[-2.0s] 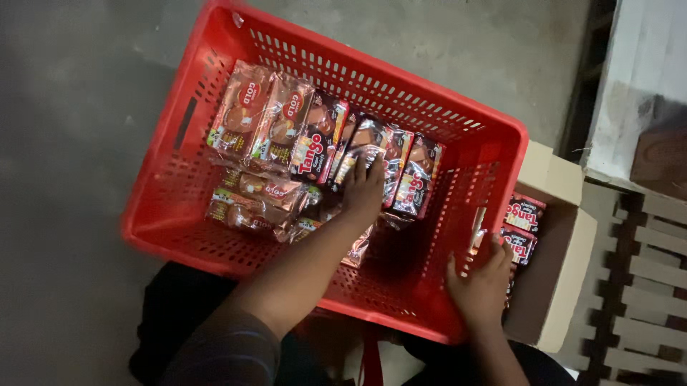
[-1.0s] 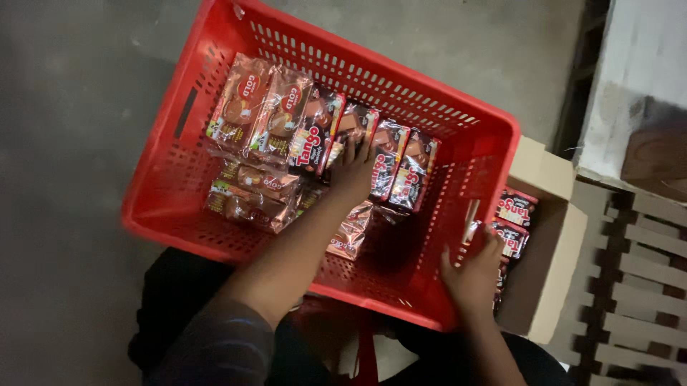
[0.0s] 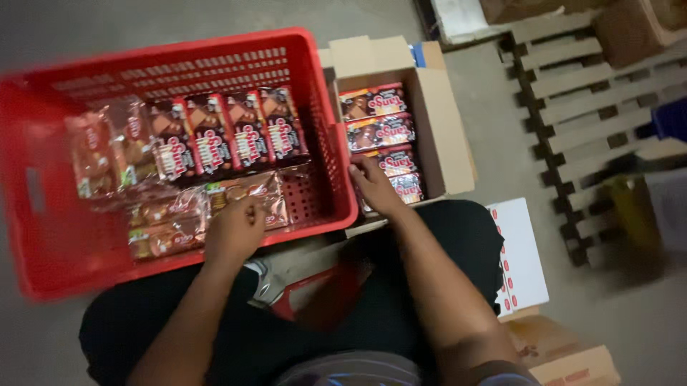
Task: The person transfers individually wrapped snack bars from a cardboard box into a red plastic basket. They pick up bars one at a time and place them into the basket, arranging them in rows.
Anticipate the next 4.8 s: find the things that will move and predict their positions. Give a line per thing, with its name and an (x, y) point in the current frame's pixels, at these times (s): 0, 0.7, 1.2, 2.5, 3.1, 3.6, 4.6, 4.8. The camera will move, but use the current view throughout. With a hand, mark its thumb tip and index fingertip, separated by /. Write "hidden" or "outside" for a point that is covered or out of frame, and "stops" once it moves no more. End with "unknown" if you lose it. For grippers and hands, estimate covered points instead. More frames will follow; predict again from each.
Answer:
dark Tango wafer pack: (380, 132) (376, 129) (373, 135) (286, 205) (252, 139) (244, 127) stops
left hand: (262, 210)/(260, 212) (254, 213)/(257, 219) (255, 215)/(258, 218) (276, 220)/(270, 210) (244, 148)/(239, 148) (260, 149)/(251, 130) (264, 147)/(255, 125) (262, 146)/(253, 122)
right hand: (351, 164)/(346, 160) (392, 139)/(388, 117) (394, 146)/(389, 133) (298, 205)/(296, 199) (321, 154)/(327, 104) stops

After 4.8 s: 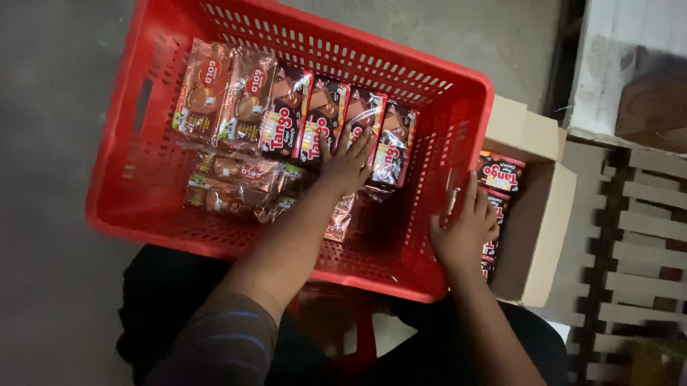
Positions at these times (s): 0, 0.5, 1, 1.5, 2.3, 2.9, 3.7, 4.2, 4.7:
dark Tango wafer pack: (499, 173) (499, 173) (499, 173) (499, 173) (503, 165) (518, 174) (492, 273) (344, 225) (398, 158)
left hand: (370, 166)/(372, 137) (363, 236)/(351, 216) (357, 258)/(354, 252) (359, 243)/(351, 240) (336, 245)/(336, 247) (343, 241)/(349, 234) (370, 259)/(369, 244) (302, 225)/(262, 202) (393, 136)/(378, 114)
right hand: (438, 219)/(477, 174) (438, 219)/(478, 174) (462, 217)/(482, 194) (519, 203)/(509, 198) (529, 175)/(530, 177) (531, 180)/(540, 200) (534, 304)/(541, 306) (433, 266)/(462, 245) (443, 212)/(482, 181)

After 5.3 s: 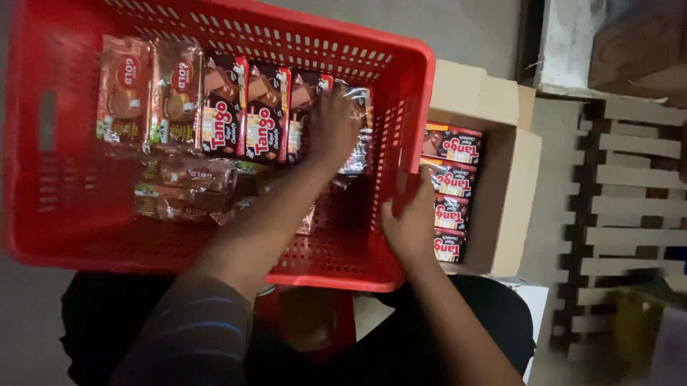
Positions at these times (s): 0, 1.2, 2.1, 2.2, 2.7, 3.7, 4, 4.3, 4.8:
dark Tango wafer pack: (447, 247) (447, 247) (447, 247) (447, 247) (426, 246) (441, 259) (495, 238) (485, 256) (315, 267)
left hand: (355, 120)/(349, 110) (345, 145)/(358, 117) (322, 250)/(315, 255) (320, 247)/(318, 248) (316, 243)/(313, 242) (314, 241)/(315, 244) (316, 240)/(316, 240) (327, 260)/(332, 248) (293, 268)/(287, 241)
right hand: (385, 200)/(423, 162) (385, 198)/(417, 162) (424, 198)/(445, 173) (451, 199)/(459, 180) (435, 235)/(426, 226) (435, 258)/(437, 247) (498, 226)/(504, 215) (507, 240)/(503, 233) (353, 261)/(357, 240)

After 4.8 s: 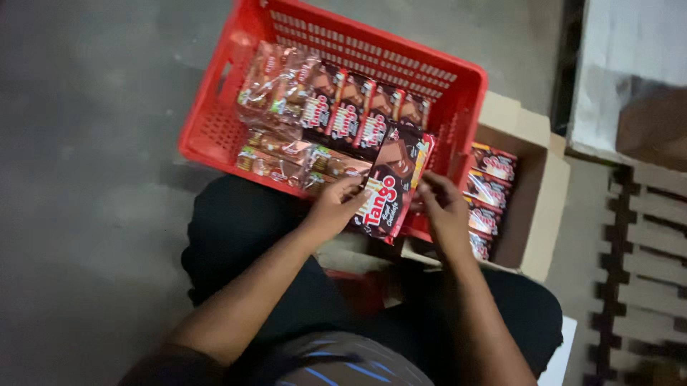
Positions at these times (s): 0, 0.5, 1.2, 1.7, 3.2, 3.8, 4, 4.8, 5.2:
dark Tango wafer pack: (393, 182) (337, 113) (333, 102) (325, 99) stops
dark Tango wafer pack: (482, 218) (482, 218) (482, 218) (482, 218) (482, 218) (470, 214) (467, 215) (502, 223) (502, 216)
left hand: (368, 196)/(363, 181) (329, 128)/(326, 127) (346, 149)/(349, 110) (332, 133)/(342, 100) (385, 199)/(381, 200) (372, 193)/(371, 196) (367, 197)/(368, 198) (383, 191)/(382, 195) (384, 200)/(391, 191)
right hand: (419, 186)/(422, 175) (429, 183)/(447, 153) (432, 183)/(447, 156) (432, 180)/(446, 159) (503, 193)/(502, 184) (475, 227)/(479, 210) (480, 230)/(486, 210) (514, 232)/(517, 227) (504, 226)/(500, 224)

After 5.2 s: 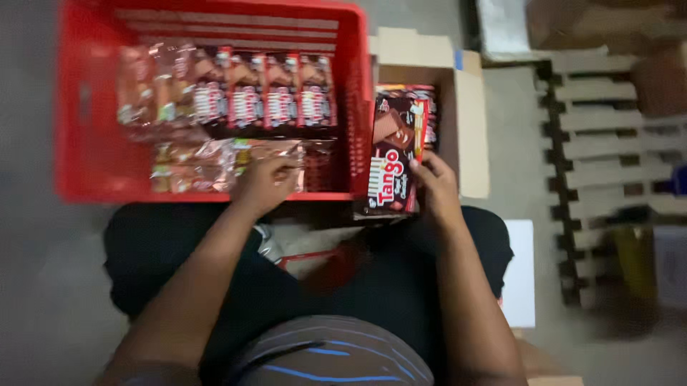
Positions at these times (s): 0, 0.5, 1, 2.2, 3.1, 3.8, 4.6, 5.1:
dark Tango wafer pack: (396, 153) (288, 160) (258, 93) (248, 86) stops
dark Tango wafer pack: (407, 126) (407, 126) (407, 126) (407, 126) (407, 126) (407, 126) (403, 132) (398, 155)
left hand: (294, 175)/(298, 163) (273, 170)/(270, 165) (247, 102)/(246, 108) (270, 109)/(254, 84) (312, 185)/(304, 180) (303, 181)/(298, 185) (296, 186)/(299, 182) (297, 183)/(296, 183)
right hand: (399, 162)/(398, 161) (311, 158)/(310, 149) (341, 141)/(350, 104) (343, 140)/(350, 119) (342, 138)/(352, 119) (407, 131)/(409, 120) (413, 139)/(423, 121) (409, 160)/(422, 149)

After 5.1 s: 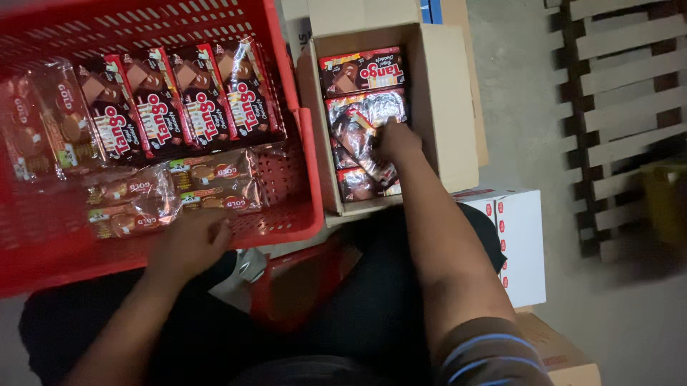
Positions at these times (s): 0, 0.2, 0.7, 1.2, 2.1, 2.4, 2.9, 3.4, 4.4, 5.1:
dark Tango wafer pack: (245, 90) (245, 90) (245, 90) (245, 90) (245, 90) (245, 90) (245, 90) (245, 90) (223, 85) (216, 98)
dark Tango wafer pack: (364, 144) (357, 151) (354, 142) (284, 206) (219, 103) (209, 104) (206, 97) (202, 93) stops
left hand: (229, 223)/(232, 220) (231, 222)/(224, 229) (229, 224)/(222, 232) (227, 241)/(234, 217) (219, 126)/(216, 129) (197, 123)/(199, 123) (243, 129)/(219, 91) (233, 118)/(210, 82) (263, 137)/(256, 104) (216, 209)/(217, 202)
right hand: (377, 150)/(392, 131) (365, 162)/(375, 155) (354, 148)/(365, 146) (286, 218)/(290, 193) (286, 151)/(300, 96) (290, 149)/(302, 99) (293, 152)/(306, 101) (289, 152)/(301, 101) (290, 153)/(301, 101) (291, 143)/(300, 96)

